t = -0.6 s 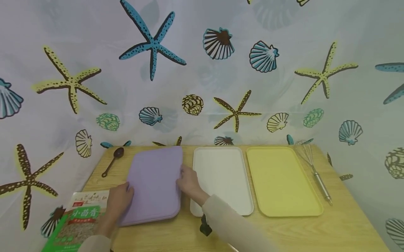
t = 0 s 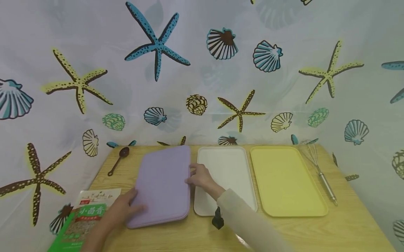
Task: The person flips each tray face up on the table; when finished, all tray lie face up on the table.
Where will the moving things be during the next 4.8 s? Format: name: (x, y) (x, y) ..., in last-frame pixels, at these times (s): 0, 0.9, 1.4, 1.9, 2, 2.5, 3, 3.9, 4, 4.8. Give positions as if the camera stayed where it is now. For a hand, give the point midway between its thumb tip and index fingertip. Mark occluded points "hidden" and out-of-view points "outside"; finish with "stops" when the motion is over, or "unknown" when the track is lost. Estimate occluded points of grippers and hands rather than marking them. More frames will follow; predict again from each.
purple plastic tray: (162, 186) (161, 184) (159, 184) (158, 182) (159, 182) (156, 183) (150, 184) stops
left hand: (138, 190) (140, 204) (138, 209) (141, 208) (142, 207) (140, 197) (133, 193) (119, 191) (118, 192) (112, 189)
right hand: (179, 169) (177, 164) (170, 159) (162, 154) (162, 153) (153, 151) (144, 150) (162, 173) (163, 175) (170, 180)

